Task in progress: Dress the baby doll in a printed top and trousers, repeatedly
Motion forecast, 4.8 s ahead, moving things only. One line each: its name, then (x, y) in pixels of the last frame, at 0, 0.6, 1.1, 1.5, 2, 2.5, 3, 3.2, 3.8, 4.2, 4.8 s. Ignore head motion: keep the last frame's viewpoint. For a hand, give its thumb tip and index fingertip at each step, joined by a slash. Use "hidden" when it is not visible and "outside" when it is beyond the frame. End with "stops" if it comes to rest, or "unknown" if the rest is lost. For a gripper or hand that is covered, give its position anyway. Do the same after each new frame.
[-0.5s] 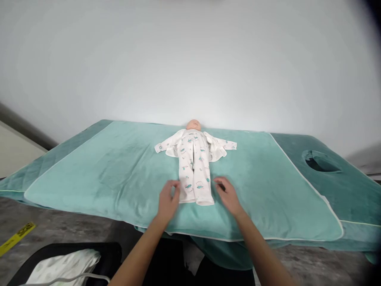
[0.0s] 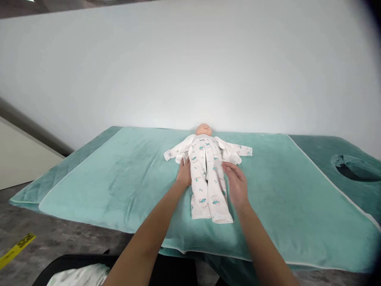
white printed baby top: (204, 139) (204, 139) (204, 139) (204, 139) (204, 139) (206, 143) (206, 143) (206, 144) (205, 143) (205, 144) (206, 147)
white printed baby trousers: (208, 176) (208, 176) (208, 176) (208, 176) (212, 174) (209, 181) (209, 181) (209, 181) (210, 180) (209, 182) (205, 186)
left hand: (197, 168)/(199, 158) (196, 164)/(198, 157) (196, 163)/(198, 156) (199, 167)/(200, 158) (198, 163)/(202, 158) (191, 175)/(192, 176) (185, 170)/(186, 169) (191, 180)/(194, 176) (202, 178)/(206, 168) (196, 180)/(197, 182) (179, 161)/(178, 158)

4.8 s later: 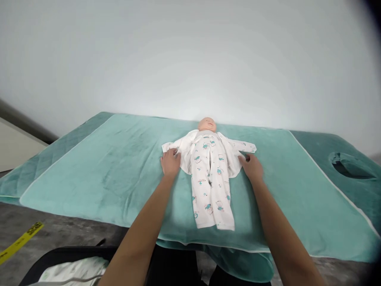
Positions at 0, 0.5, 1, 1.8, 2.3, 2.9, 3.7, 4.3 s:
white printed baby top: (208, 140) (207, 140) (208, 150) stops
left hand: (179, 155)/(177, 151) (192, 146)/(193, 143) (199, 132)/(200, 131) (210, 126)/(211, 130) (210, 129)/(212, 128) (210, 129)/(212, 128) (210, 133)/(212, 130) (209, 135)/(212, 131)
right hand: (240, 158)/(244, 158) (232, 146)/(232, 150) (211, 133)/(216, 139) (213, 130)/(213, 133) (212, 134)/(212, 136) (211, 136)/(210, 138) (211, 136)/(211, 135) (212, 135)/(212, 136)

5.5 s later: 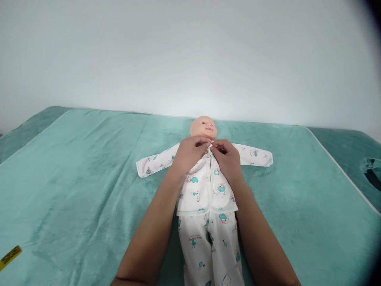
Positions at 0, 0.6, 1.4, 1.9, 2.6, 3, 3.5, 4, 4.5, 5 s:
left hand: (210, 144)/(213, 147) (209, 142)/(206, 147) (210, 161)/(209, 164) (212, 159)/(210, 163) (216, 160)/(212, 165) (209, 167)/(214, 170) (208, 163)/(213, 160) (210, 162)/(214, 157) (208, 163)/(214, 164) (209, 162)/(215, 165)
right hand: (212, 147)/(212, 147) (213, 147)/(212, 146) (211, 168)/(216, 173) unknown

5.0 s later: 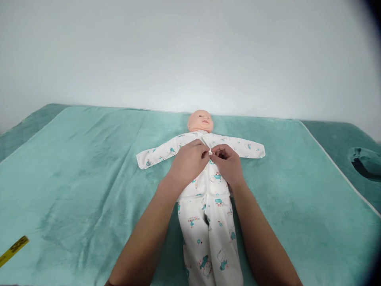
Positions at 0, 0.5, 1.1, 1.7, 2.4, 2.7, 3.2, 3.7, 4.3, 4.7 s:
white printed baby top: (207, 168) (209, 168) (205, 166) (204, 166) (204, 166) (203, 165) (204, 161) (209, 160) (207, 157) (208, 157)
left hand: (205, 152)/(210, 155) (208, 154)/(213, 158) (203, 154)/(209, 154) (207, 153)/(209, 156) (206, 149)/(210, 148) (200, 150)/(210, 150) (204, 165)/(202, 171) (209, 169)/(206, 177) (211, 167)/(201, 175) (212, 167)/(202, 175)
right hand: (211, 155)/(212, 152) (211, 156)/(213, 152) (210, 154)/(211, 152) (211, 152)/(212, 150) (210, 153)/(212, 151) (213, 153)/(217, 159) (204, 173)/(216, 177) (213, 170)/(217, 173) (211, 166)/(214, 174) (212, 166)/(213, 175)

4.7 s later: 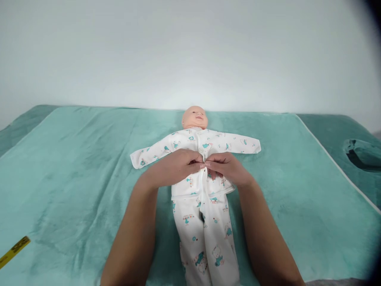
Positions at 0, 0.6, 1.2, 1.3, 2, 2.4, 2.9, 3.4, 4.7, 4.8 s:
white printed baby top: (202, 154) (203, 155) (201, 151) (201, 152) (205, 156) (204, 163) (200, 162) (197, 157) stops
left hand: (205, 165)/(196, 173) (201, 165)/(197, 172) (197, 169)/(187, 171) (196, 171)/(187, 170) (201, 167)/(201, 163) (200, 167)/(204, 163) (190, 149)/(185, 159) (147, 161)/(141, 153) (133, 171)/(130, 160) unknown
right hand: (205, 163)/(207, 172) (201, 173)/(206, 168) (202, 173)/(207, 167) (202, 173)/(207, 167) (202, 173)/(208, 165) (202, 171)/(207, 165) (214, 147)/(216, 148) (228, 147)/(231, 138) (232, 188)/(233, 181) (227, 190)/(226, 186)

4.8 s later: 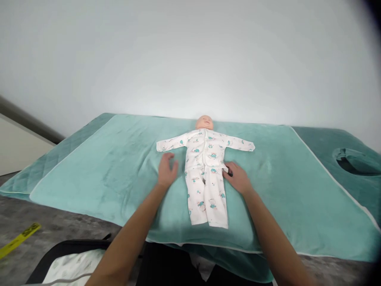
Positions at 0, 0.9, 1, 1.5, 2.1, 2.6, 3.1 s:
right hand: (224, 171)/(224, 169) (220, 163)/(218, 161) (222, 162)/(220, 163) (220, 170)/(220, 174) (214, 223)/(218, 208) (215, 215)/(215, 206) (219, 220)/(213, 216)

